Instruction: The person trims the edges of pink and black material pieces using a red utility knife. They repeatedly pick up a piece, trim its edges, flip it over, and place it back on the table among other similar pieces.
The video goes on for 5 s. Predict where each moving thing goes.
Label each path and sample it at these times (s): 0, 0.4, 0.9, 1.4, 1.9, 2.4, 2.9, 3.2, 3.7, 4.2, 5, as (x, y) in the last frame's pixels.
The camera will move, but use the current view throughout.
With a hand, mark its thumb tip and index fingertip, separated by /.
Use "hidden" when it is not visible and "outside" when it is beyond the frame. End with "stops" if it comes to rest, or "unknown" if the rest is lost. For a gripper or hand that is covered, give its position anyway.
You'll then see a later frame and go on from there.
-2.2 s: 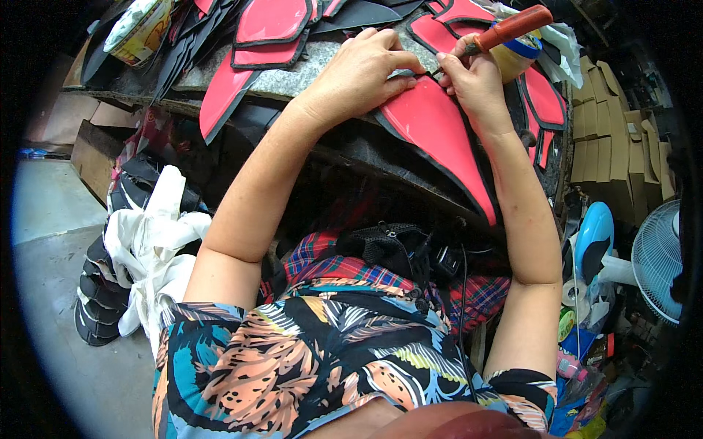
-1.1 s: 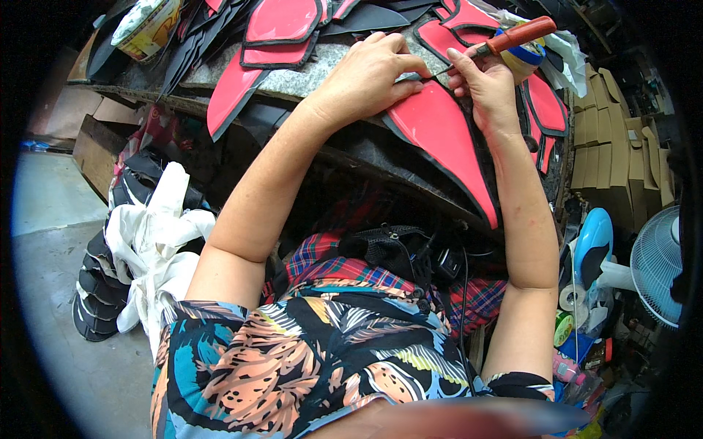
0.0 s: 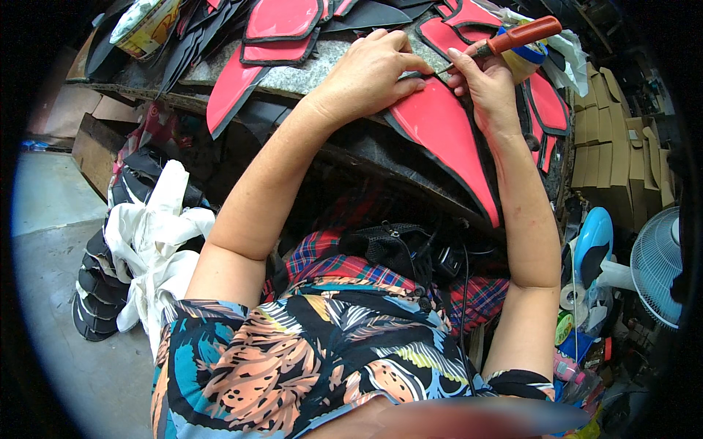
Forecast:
left hand: (420, 87)/(428, 67) (420, 87)/(428, 68) (419, 86)/(423, 65) (420, 85)/(422, 70) (420, 85)/(422, 70) (419, 86)/(418, 69) (419, 86)/(418, 72) (420, 86)/(419, 72) (418, 87)/(417, 75) (416, 87)/(417, 77) (415, 89)/(411, 79)
right hand: (449, 48)/(458, 57) (448, 47)/(457, 57) (440, 54)/(450, 59) (451, 45)/(458, 51) (441, 51)/(451, 55) (435, 52)/(447, 57) (442, 49)/(452, 55) (437, 52)/(448, 56) (432, 53)/(445, 58) (436, 50)/(448, 54) (438, 52)/(449, 57)

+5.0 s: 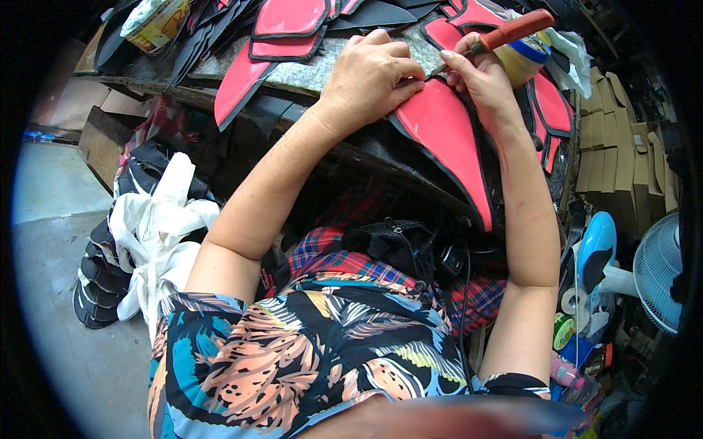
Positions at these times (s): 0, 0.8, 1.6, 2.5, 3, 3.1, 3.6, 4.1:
pink and black shoe piece: (440, 131) (440, 133) (452, 125) (442, 124) (434, 133) (435, 138) (443, 77) (450, 90)
red-handled knife tool: (495, 38) (490, 37) (480, 46) stops
left hand: (419, 87)/(416, 77) (419, 85)/(414, 75) (450, 60)/(454, 54) (454, 85)/(448, 75) (439, 97)/(428, 103) (442, 104)/(425, 112) (421, 65)/(424, 45) (418, 42)/(416, 31)
right hand: (442, 52)/(453, 57) (427, 59)/(439, 63) (486, 64)/(471, 51) (468, 77)/(466, 67) (463, 88)/(453, 82) (457, 92)/(450, 91) (482, 65)/(463, 62) (475, 82)/(465, 69)

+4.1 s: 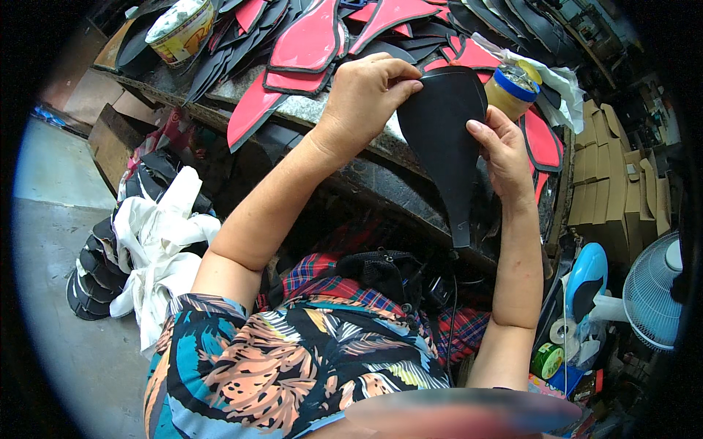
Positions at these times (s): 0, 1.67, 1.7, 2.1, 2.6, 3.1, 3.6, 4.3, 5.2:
pink and black shoe piece: (444, 130) (437, 148) (437, 148) (437, 144) (431, 147) (432, 149) (467, 123) (399, 137) (401, 136)
dark metal hammer: hidden hidden hidden hidden hidden hidden hidden (532, 194) (508, 125)
left hand: (417, 84)/(416, 74) (424, 101)/(422, 95) (423, 102)/(422, 96) (424, 95)/(423, 85) (424, 98)/(422, 94) (428, 97)/(422, 92) (436, 105)/(422, 74) (401, 111)/(409, 74) (400, 111)/(402, 94)
right hand: (467, 122)/(460, 110) (456, 127)/(457, 134) (455, 128)/(455, 134) (457, 126)/(449, 125) (451, 127)/(446, 127) (451, 127)/(445, 130) (471, 113)/(478, 96) (542, 223)/(550, 211) (526, 147)/(529, 120)

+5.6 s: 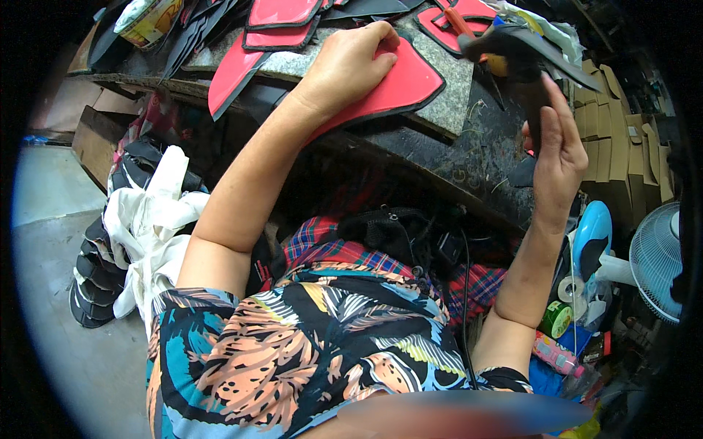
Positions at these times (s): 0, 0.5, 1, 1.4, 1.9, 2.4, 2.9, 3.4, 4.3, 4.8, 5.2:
pink and black shoe piece: (395, 83) (393, 84) (386, 78) (401, 41) (398, 27) (392, 25) (410, 43) (460, 52) (415, 119) stops
red-handled knife tool: (458, 24) (458, 24) (458, 24) (458, 24) (458, 24) (458, 24) (458, 24) (458, 24) (519, 45) (491, 24) (489, 26)
dark metal hammer: (528, 75) (519, 98) (457, 101) (534, 79) (481, 67) (494, 72) (528, 140) (517, 143) stops
left hand: (391, 56)/(390, 39) (402, 62)/(399, 39) (402, 53)/(397, 28) (397, 14)/outside outside outside (400, 14)/outside (409, 49)/(455, 28) (402, 83)/(407, 69) (407, 69)/(411, 42) (410, 71)/(412, 53)
right hand: (532, 112)/(536, 84) (510, 127)/(508, 97) (474, 116)/(472, 92) (555, 123)/(554, 88) (521, 103)/(517, 66) (508, 113)/(505, 86) (533, 166)/(541, 146) (492, 81)/(501, 79) (463, 46)/(457, 42) (443, 35)/(447, 39) (435, 43)/(441, 46)

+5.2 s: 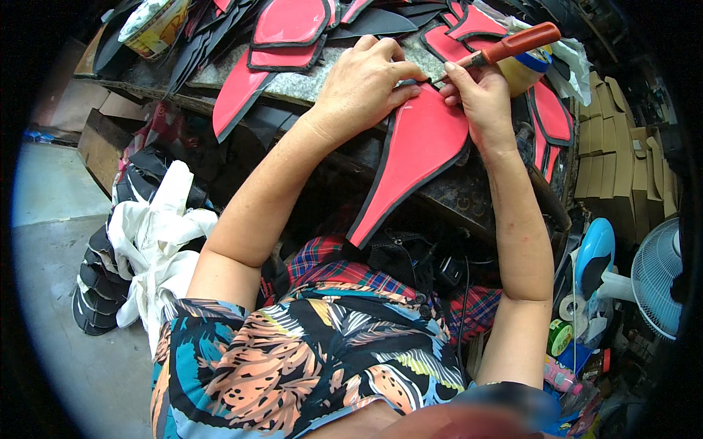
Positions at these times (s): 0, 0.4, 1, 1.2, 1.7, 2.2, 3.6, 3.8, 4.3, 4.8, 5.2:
right hand: (443, 63)/(449, 66) (455, 56)/(457, 61) (445, 58)/(450, 62) (439, 60)/(446, 64) (446, 55)/(453, 60) (444, 54)/(450, 60) (451, 59)/(457, 65) (449, 59)/(455, 66) (438, 62)/(446, 65) (437, 61)/(445, 65) (446, 57)/(455, 63)

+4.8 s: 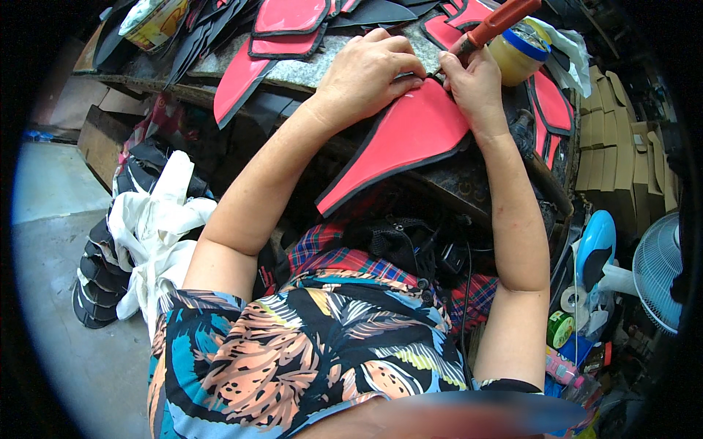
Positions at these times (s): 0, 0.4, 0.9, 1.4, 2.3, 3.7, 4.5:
pink and black shoe piece: (409, 133) (409, 135) (409, 134) (408, 135) (409, 133) (409, 133) (426, 105)
red-handled knife tool: (488, 31) (501, 39) (498, 37) (493, 33) (496, 39) (489, 36) (477, 37)
left hand: (419, 85)/(417, 73) (419, 86)/(416, 75) (419, 85)/(417, 74) (420, 85)/(418, 72) (412, 83)/(414, 74) (406, 85)/(409, 77) (424, 53)/(427, 49)
right hand: (437, 49)/(445, 54) (446, 45)/(454, 51) (442, 49)/(450, 53) (435, 53)/(443, 55) (441, 49)/(446, 53) (430, 55)/(436, 59) (485, 49)/(501, 40)

